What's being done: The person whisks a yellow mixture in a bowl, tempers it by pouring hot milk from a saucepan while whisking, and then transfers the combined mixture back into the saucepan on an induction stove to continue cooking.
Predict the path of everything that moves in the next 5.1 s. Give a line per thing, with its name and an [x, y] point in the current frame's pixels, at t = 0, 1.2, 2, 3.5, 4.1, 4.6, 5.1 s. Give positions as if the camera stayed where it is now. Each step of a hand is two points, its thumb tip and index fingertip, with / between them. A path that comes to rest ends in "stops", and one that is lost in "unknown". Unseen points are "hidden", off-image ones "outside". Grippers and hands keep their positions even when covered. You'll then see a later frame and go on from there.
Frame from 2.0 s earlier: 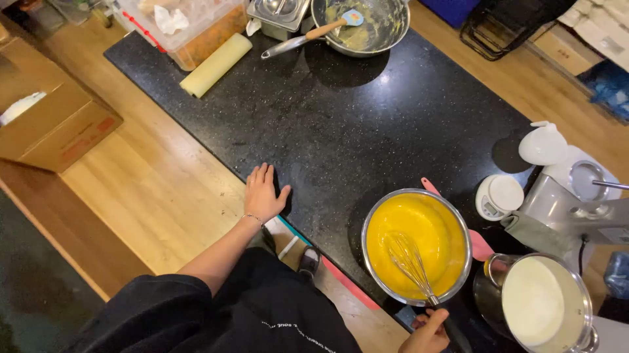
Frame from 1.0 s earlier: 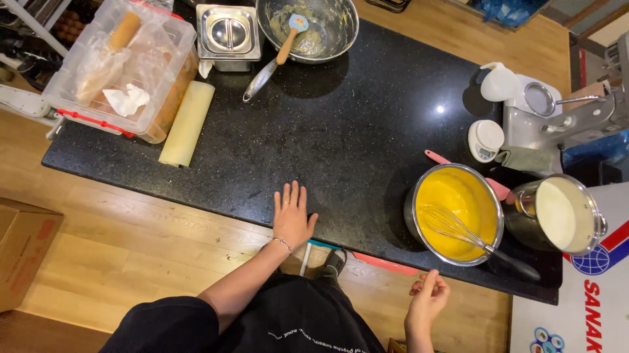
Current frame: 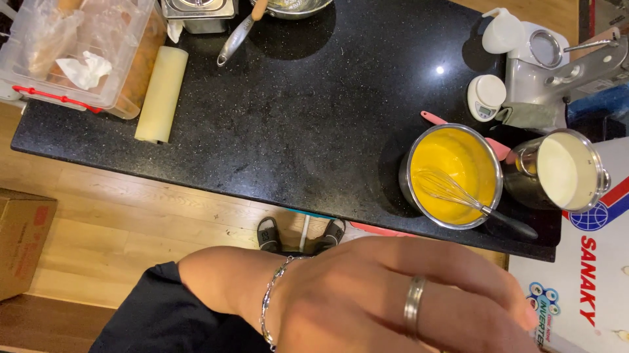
left hand: outside [300, 210]/[302, 199] [464, 176]/[468, 168] [533, 123]/[533, 124] [534, 137]/[555, 128] [539, 116]/[534, 115] [545, 111]/[532, 105]
right hand: [403, 239]/[403, 249] [327, 209]/[325, 202] [424, 246]/[422, 241] [501, 270]/[498, 268] [509, 265]/[507, 264] [496, 273]/[494, 272] [548, 259]/[545, 258]

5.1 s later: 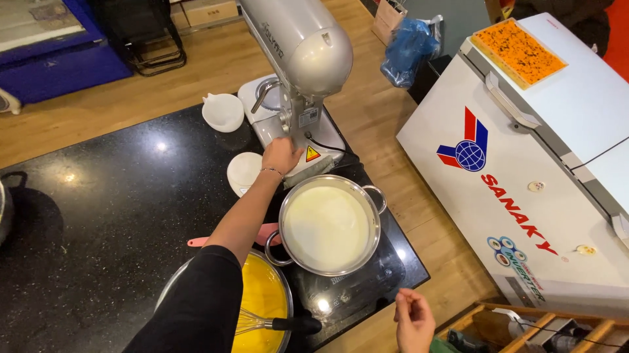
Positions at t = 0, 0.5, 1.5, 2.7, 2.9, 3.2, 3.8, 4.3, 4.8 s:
left hand: [302, 150]/[289, 151] [297, 149]/[284, 160] [289, 148]/[281, 154] [287, 151]/[280, 153] [286, 149]/[280, 152] [285, 146]/[281, 151] [284, 143]/[281, 151] [273, 137]/[283, 152] [256, 191]/[255, 184]
right hand: [401, 294]/[401, 291] [407, 219]/[410, 213] [302, 145]/[318, 157] [298, 151]/[310, 162] [294, 147]/[307, 161] [298, 145]/[309, 165] [298, 146]/[304, 166] [289, 135]/[283, 146] [253, 164]/[250, 182]

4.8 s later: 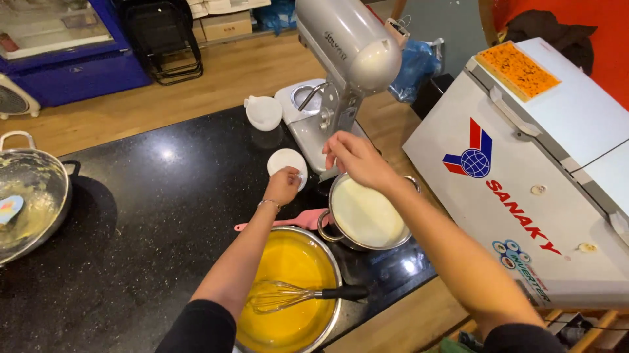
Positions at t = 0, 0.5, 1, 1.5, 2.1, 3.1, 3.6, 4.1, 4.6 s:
left hand: [300, 179]/[298, 174] [308, 180]/[308, 179] [308, 168]/[310, 174] [289, 245]/[286, 240] outside outside outside [221, 318]/[223, 317] [228, 322]/[235, 319]
right hand: [332, 140]/[326, 155] [349, 247]/[342, 257] [366, 266]/[358, 276] [320, 342]/[316, 349] outside outside outside [375, 312]/[370, 297] [355, 283]/[353, 267]

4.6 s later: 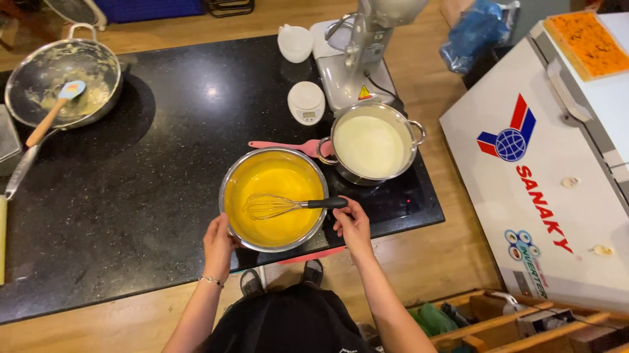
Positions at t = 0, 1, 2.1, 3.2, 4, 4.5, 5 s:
wire whisk with black handle: [295, 205] [304, 218] [309, 193] [296, 174] [308, 192] [287, 182] [294, 201]
right hand: [336, 210]/[339, 199] [305, 213]/[322, 224] [307, 182]/[320, 192] [293, 160]/[304, 173] [299, 178]/[314, 187] [292, 171]/[303, 182] [280, 194]/[291, 203]

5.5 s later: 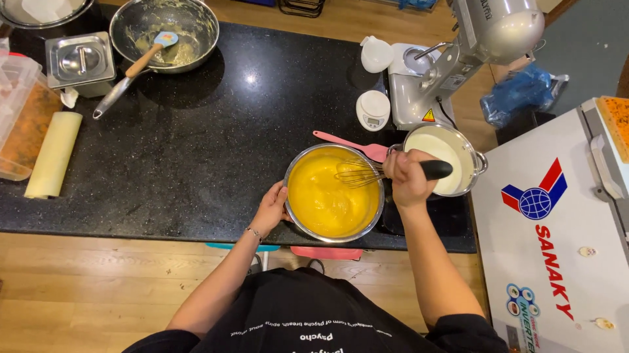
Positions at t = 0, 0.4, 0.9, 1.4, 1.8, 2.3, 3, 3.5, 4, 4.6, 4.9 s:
wire whisk with black handle: [388, 172] [396, 176] [393, 177] [346, 181] [358, 200] [371, 181] [385, 194] [381, 207] [374, 214] stops
left hand: [284, 188]/[289, 181] [284, 188]/[290, 181] [283, 188]/[288, 181] [283, 190]/[291, 187] [289, 190]/[293, 184] [288, 190]/[295, 184] [288, 189]/[296, 185] [289, 190]/[285, 184] [284, 168]/[277, 166] [322, 163]/[317, 163] [369, 155]/[362, 152]
right hand: [396, 164]/[410, 180] [413, 171]/[426, 189] [416, 169]/[424, 185] [359, 172]/[368, 184] [356, 192]/[370, 199] [369, 176]/[382, 195] [395, 192]/[410, 210] [419, 199]/[408, 222] [434, 220]/[418, 220] [462, 222]/[445, 226] [463, 221]/[470, 215]

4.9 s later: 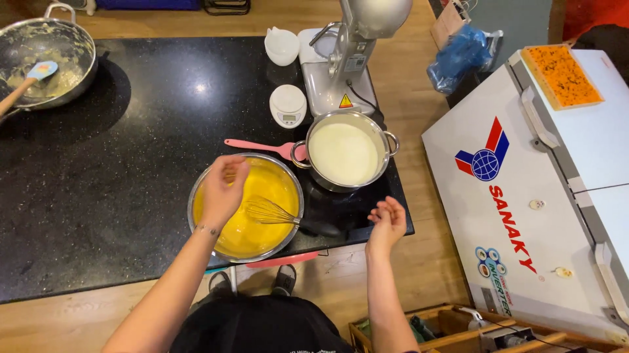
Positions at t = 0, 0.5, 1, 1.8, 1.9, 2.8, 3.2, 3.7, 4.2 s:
wire whisk with black handle: [290, 219] [290, 219] [290, 219] [290, 219] [290, 219] [291, 209] [281, 204] [284, 201] [287, 197]
two-handled steel saucepan of milk: [345, 151] [345, 151] [340, 148] [202, 167] [196, 170] [200, 177] [202, 179] [198, 177] [184, 173]
left hand: [249, 163]/[244, 160] [292, 131]/[295, 144] [291, 137]/[297, 146] [140, 170]/[149, 182] [134, 175]/[141, 187] [142, 181]/[149, 197] [148, 187]/[153, 203] [146, 189]/[150, 203] [131, 187]/[135, 202]
right hand: [382, 207]/[387, 200] [402, 142]/[405, 143] [409, 116]/[394, 129] [264, 118]/[257, 124] [254, 118]/[248, 124] [301, 203]/[310, 207] [296, 185]/[299, 204] [302, 185]/[306, 200] [299, 176]/[306, 189]

